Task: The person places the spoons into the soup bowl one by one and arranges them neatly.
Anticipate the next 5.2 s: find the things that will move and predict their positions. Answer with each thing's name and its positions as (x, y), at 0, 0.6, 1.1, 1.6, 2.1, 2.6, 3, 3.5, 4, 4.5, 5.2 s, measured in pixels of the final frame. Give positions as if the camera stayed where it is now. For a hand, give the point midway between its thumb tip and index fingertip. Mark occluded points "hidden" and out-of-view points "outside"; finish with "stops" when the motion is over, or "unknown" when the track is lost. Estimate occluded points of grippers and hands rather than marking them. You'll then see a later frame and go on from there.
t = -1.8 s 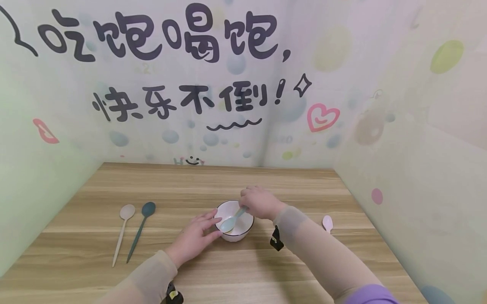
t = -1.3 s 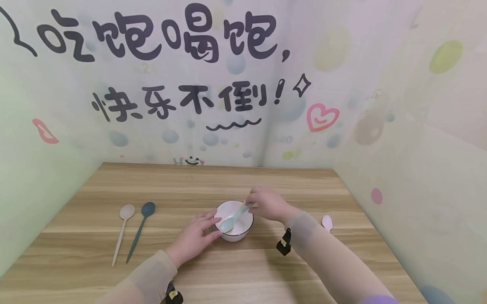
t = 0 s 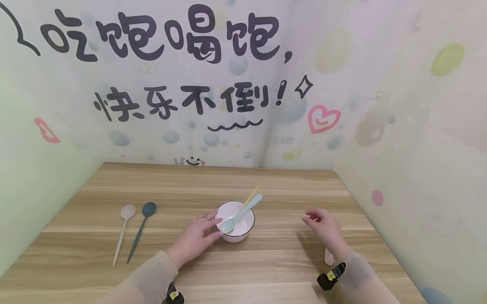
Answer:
pink spoon: (329, 247) (329, 247) (328, 239) (318, 232) (315, 232) (313, 231) (298, 224) (277, 220) (264, 214) (252, 215) (244, 218)
right hand: (304, 216) (323, 228) (326, 241) (317, 239) (317, 240) (315, 240) (303, 233) (284, 225) (270, 218) (261, 216) (253, 216)

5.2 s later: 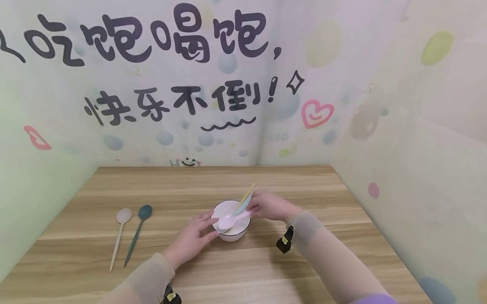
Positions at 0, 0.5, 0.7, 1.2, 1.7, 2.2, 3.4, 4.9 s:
right hand: (249, 214) (247, 212) (247, 213) (247, 210) (251, 211) (251, 216) (243, 225) (240, 228)

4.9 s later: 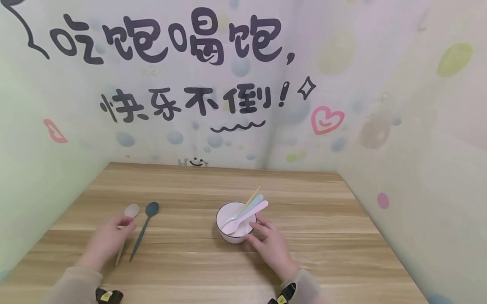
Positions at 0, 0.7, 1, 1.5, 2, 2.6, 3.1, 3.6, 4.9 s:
dark teal spoon: (145, 227) (145, 227) (144, 227) (150, 227) (160, 227) (163, 224) (171, 217) (182, 216) (204, 210)
left hand: (135, 220) (143, 236) (145, 236) (150, 231) (158, 233) (160, 230) (167, 223) (176, 221) (197, 211)

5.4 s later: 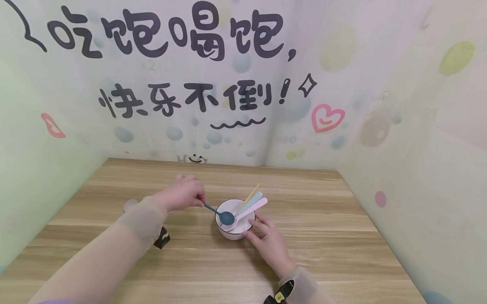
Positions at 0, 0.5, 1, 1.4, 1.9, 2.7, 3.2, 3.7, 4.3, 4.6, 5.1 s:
dark teal spoon: (208, 207) (211, 208) (216, 210) (218, 211) (221, 210) stops
left hand: (203, 207) (205, 207) (211, 208) (215, 208) (217, 208) (219, 205) (215, 201) (196, 197) (166, 197) (150, 197) (129, 208)

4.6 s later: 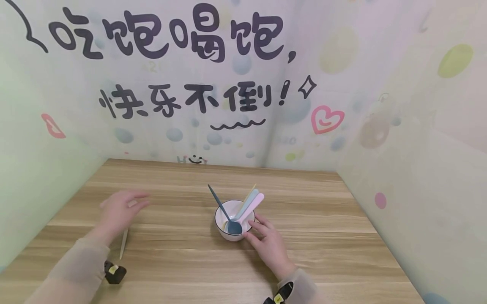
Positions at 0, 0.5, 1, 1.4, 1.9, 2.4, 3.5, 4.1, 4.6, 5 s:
beige spoon: (126, 232) (126, 232) (126, 232) (129, 227) (128, 228) (131, 227) (136, 224) (147, 220) (164, 212) (181, 208)
left hand: (150, 197) (129, 209) (125, 217) (129, 224) (131, 225) (130, 227) (129, 230) (139, 226) (154, 219) (170, 214)

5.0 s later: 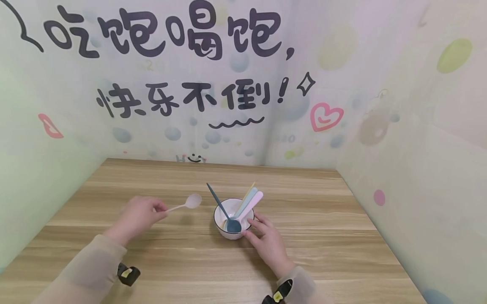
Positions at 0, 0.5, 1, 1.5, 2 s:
beige spoon: (170, 209) (191, 207) (204, 211) (211, 212) (213, 215)
left hand: (169, 214) (186, 211) (199, 212) (207, 214) (209, 216)

